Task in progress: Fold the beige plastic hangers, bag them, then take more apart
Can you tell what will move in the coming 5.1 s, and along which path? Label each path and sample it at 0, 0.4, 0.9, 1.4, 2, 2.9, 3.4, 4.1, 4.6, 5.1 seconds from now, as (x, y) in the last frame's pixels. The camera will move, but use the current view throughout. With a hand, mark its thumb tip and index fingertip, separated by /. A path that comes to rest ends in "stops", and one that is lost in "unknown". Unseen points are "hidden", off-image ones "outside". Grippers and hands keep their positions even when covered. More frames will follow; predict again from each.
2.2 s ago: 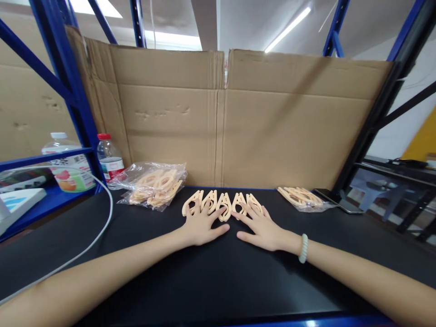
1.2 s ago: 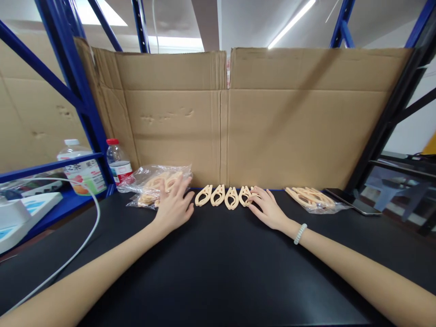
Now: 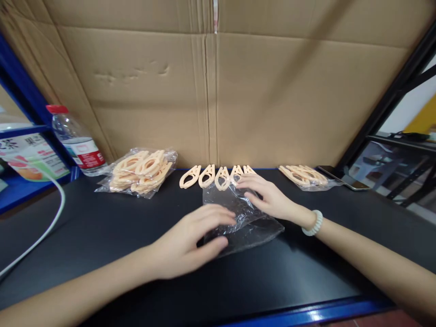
beige folded plastic hanger: (251, 174) (251, 174) (251, 174) (251, 174) (251, 174) (272, 195) (302, 217) (245, 219) (245, 213) (245, 207)
clear plastic bag: (238, 218) (229, 247) (229, 242) (238, 235) (236, 229) (236, 226) (237, 228) (232, 224) (231, 225) (233, 229)
left hand: (223, 241)/(238, 226) (219, 223)/(226, 202) (223, 236)/(227, 208) (226, 255)/(240, 229) (216, 245)/(232, 250) (215, 246)/(242, 247) (216, 249)/(243, 245) (218, 248)/(245, 233) (219, 250)/(247, 235) (220, 250)/(247, 244)
right hand: (245, 194)/(235, 186) (232, 246)/(224, 209) (232, 239)/(222, 207) (242, 211)/(232, 197) (242, 208)/(233, 197) (286, 198)/(275, 196) (329, 226)/(321, 221) (255, 255)/(244, 248) unknown

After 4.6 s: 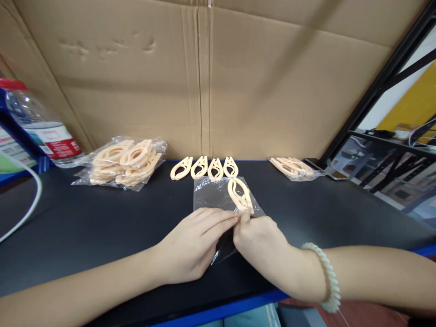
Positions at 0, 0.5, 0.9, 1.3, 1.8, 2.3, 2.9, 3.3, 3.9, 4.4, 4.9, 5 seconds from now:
beige folded plastic hanger: (230, 167) (230, 167) (229, 169) (244, 172) (267, 188) (262, 256) (235, 248) (210, 198) (205, 197) stops
clear plastic bag: (228, 213) (230, 216) (230, 220) (230, 219) (231, 219) (232, 218) (230, 217) (227, 212) (226, 215) (226, 220) (231, 222) (231, 222)
left hand: (214, 238)/(243, 222) (215, 239)/(242, 231) (216, 241)/(237, 236) (216, 242)/(235, 239) (218, 241)/(238, 239) (215, 237)/(239, 223) (214, 237)/(239, 215) (214, 239)/(239, 219) (215, 240)/(244, 224) (213, 242)/(240, 233) (212, 245)/(231, 246) (213, 245)/(230, 247)

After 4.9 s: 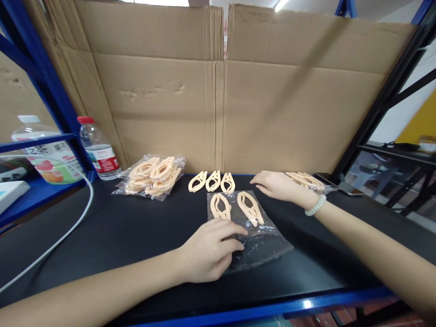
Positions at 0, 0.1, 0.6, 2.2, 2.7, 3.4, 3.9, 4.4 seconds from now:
beige folded plastic hanger: (228, 183) (228, 183) (233, 185) (265, 239) (253, 209) (247, 206) stops
beige folded plastic hanger: (213, 181) (213, 181) (213, 181) (213, 181) (213, 181) (213, 181) (214, 183) (233, 181)
left hand: (229, 249)/(246, 251) (230, 250)/(245, 252) (229, 252)/(245, 252) (223, 238)/(251, 225) (224, 238)/(251, 225) (224, 245)/(248, 246) (224, 247)/(242, 253) (224, 240)/(239, 249)
right hand: (259, 184)/(251, 185) (252, 180)/(241, 178) (241, 181)/(232, 182) (297, 263)/(274, 271) (263, 237)/(254, 234) (237, 180)/(228, 177) (226, 178)/(217, 179) (245, 176)/(240, 180)

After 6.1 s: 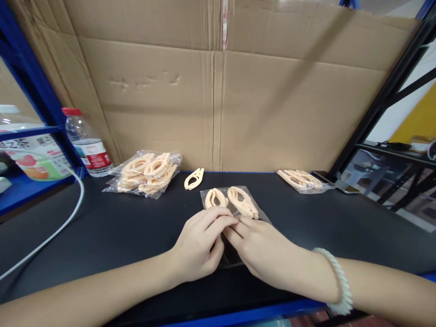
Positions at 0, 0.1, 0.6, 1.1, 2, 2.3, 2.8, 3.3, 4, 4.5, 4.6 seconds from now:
beige folded plastic hanger: (194, 179) (194, 179) (193, 181) (200, 179) (223, 196) (236, 204) stops
clear plastic bag: (233, 218) (231, 218) (239, 229) (238, 228) (237, 224) (230, 220) (230, 224) (236, 221) (231, 207) stops
left hand: (218, 233)/(240, 224) (219, 235)/(233, 233) (219, 238)/(228, 246) (218, 240)/(228, 248) (219, 230)/(237, 224) (220, 229)/(236, 220) (216, 228)/(229, 227) (208, 236)/(218, 234) (204, 223)/(204, 224) (205, 227)/(221, 220) (202, 227)/(221, 218)
right hand: (236, 242)/(227, 236) (236, 232)/(235, 238) (208, 175)/(193, 173) (213, 179)/(208, 178) unknown

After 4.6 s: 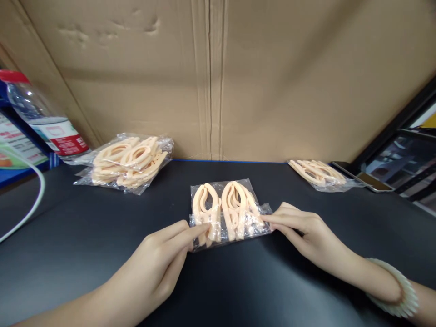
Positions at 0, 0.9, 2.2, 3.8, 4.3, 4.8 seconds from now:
beige folded plastic hanger: (207, 213) (219, 211) (217, 230) (159, 234) (79, 163) (99, 147)
beige folded plastic hanger: (236, 209) (233, 233) (223, 258) (231, 222) (133, 160) (135, 147)
clear plastic bag: (227, 214) (231, 233) (219, 253) (206, 226) (109, 162) (121, 149)
left hand: (187, 243)/(213, 230) (198, 229)/(205, 207) (198, 241)/(202, 211) (123, 168)/(138, 183) (84, 126)/(88, 126) (108, 121)/(104, 116)
right hand: (275, 223)/(258, 221) (209, 304)/(210, 302) outside/(159, 324) (267, 173)/(254, 174) (149, 131)/(153, 122) (141, 124)/(148, 128)

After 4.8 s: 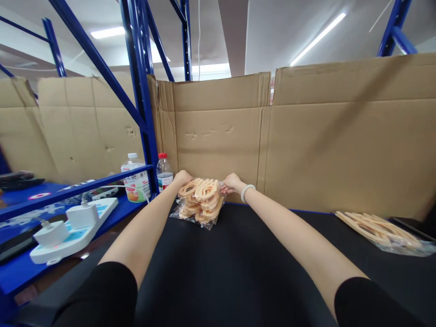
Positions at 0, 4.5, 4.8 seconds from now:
clear plastic bag: (200, 191) (211, 189) (211, 189)
clear packet of beige hangers: (381, 233) (320, 243) (271, 239)
left hand: (197, 173)/(194, 170) (337, 281)/(323, 244) (263, 216)/(249, 215)

